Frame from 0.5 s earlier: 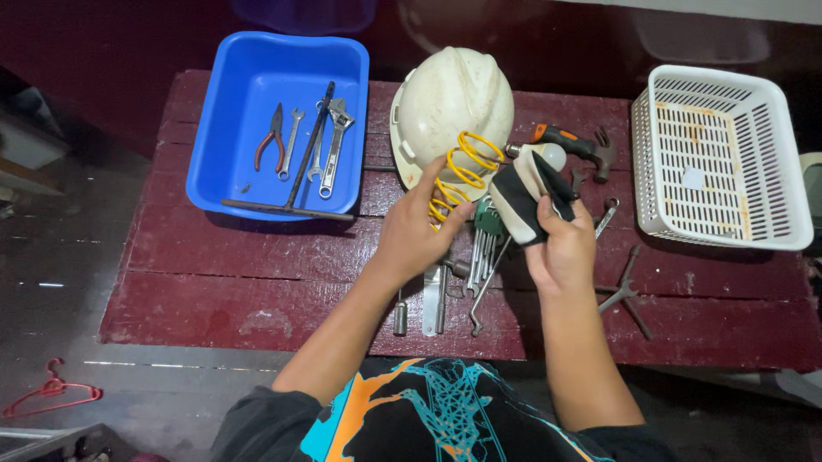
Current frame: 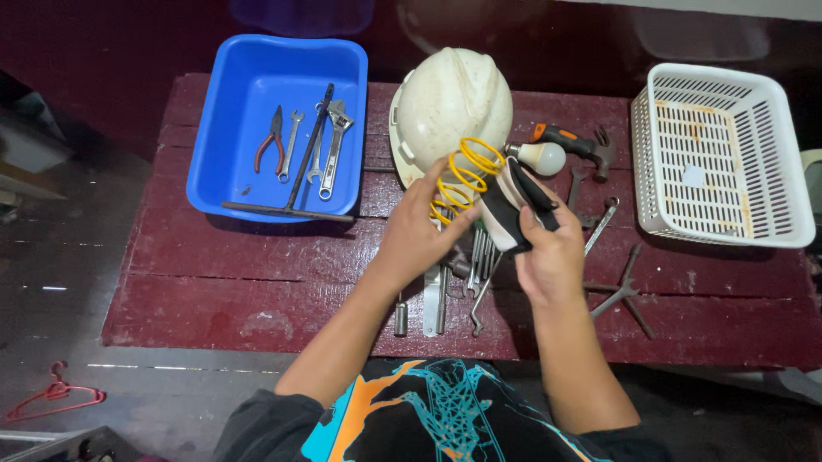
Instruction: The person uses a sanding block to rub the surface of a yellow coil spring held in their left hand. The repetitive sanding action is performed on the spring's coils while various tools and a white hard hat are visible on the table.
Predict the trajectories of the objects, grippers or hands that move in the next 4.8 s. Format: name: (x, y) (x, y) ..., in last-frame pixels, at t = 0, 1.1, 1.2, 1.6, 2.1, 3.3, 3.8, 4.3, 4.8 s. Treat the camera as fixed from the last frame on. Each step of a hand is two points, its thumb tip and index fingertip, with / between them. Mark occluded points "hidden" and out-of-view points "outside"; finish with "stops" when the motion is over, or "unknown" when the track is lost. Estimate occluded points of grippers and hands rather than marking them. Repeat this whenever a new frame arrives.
yellow coil spring: (464, 184) (480, 193) (477, 191) (470, 198) (466, 212) (457, 214) (455, 218) (426, 207) (429, 199)
black and white sanding block: (516, 205) (521, 202) (521, 208) (514, 176) (512, 208) (495, 240) (493, 232) (484, 253) (461, 236)
left hand: (479, 215)/(446, 155) (486, 226)/(467, 172) (484, 222)/(462, 169) (482, 219)/(467, 170) (445, 203)/(469, 183) (435, 199)/(449, 173) (440, 204)/(449, 168) (414, 193)/(430, 169) (404, 185)/(415, 153)
right hand: (522, 204)/(523, 172) (520, 205)/(522, 178) (517, 210)/(524, 180) (530, 215)/(513, 165) (523, 235)/(507, 198) (506, 254)/(488, 217) (483, 242)/(494, 207) (477, 256)/(482, 224) (472, 256)/(452, 213)

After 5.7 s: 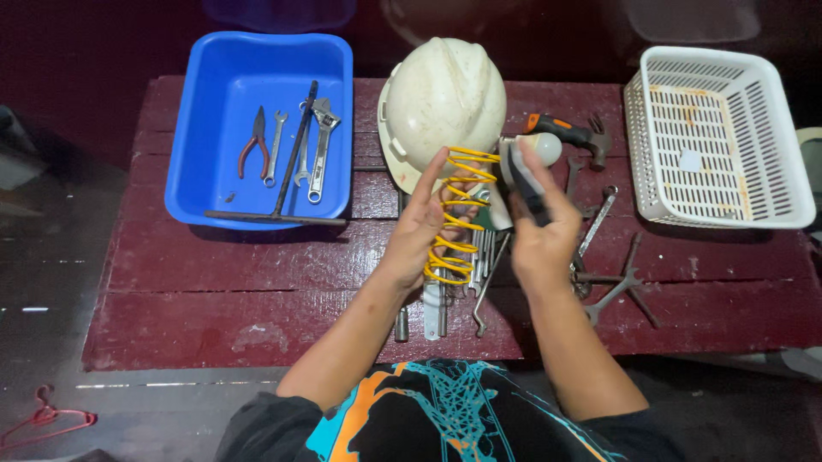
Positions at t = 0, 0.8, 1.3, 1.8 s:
yellow coil spring: (460, 216) (434, 189) (449, 199) (466, 202)
black and white sanding block: (521, 182) (477, 246) (487, 245) (539, 226)
left hand: (433, 199)/(443, 150) (440, 184)/(404, 126) (449, 189)/(399, 133) (441, 205)/(414, 155)
right hand: (514, 202)/(521, 153) (489, 254)/(471, 224) (487, 236)/(469, 209) (551, 219)/(531, 194)

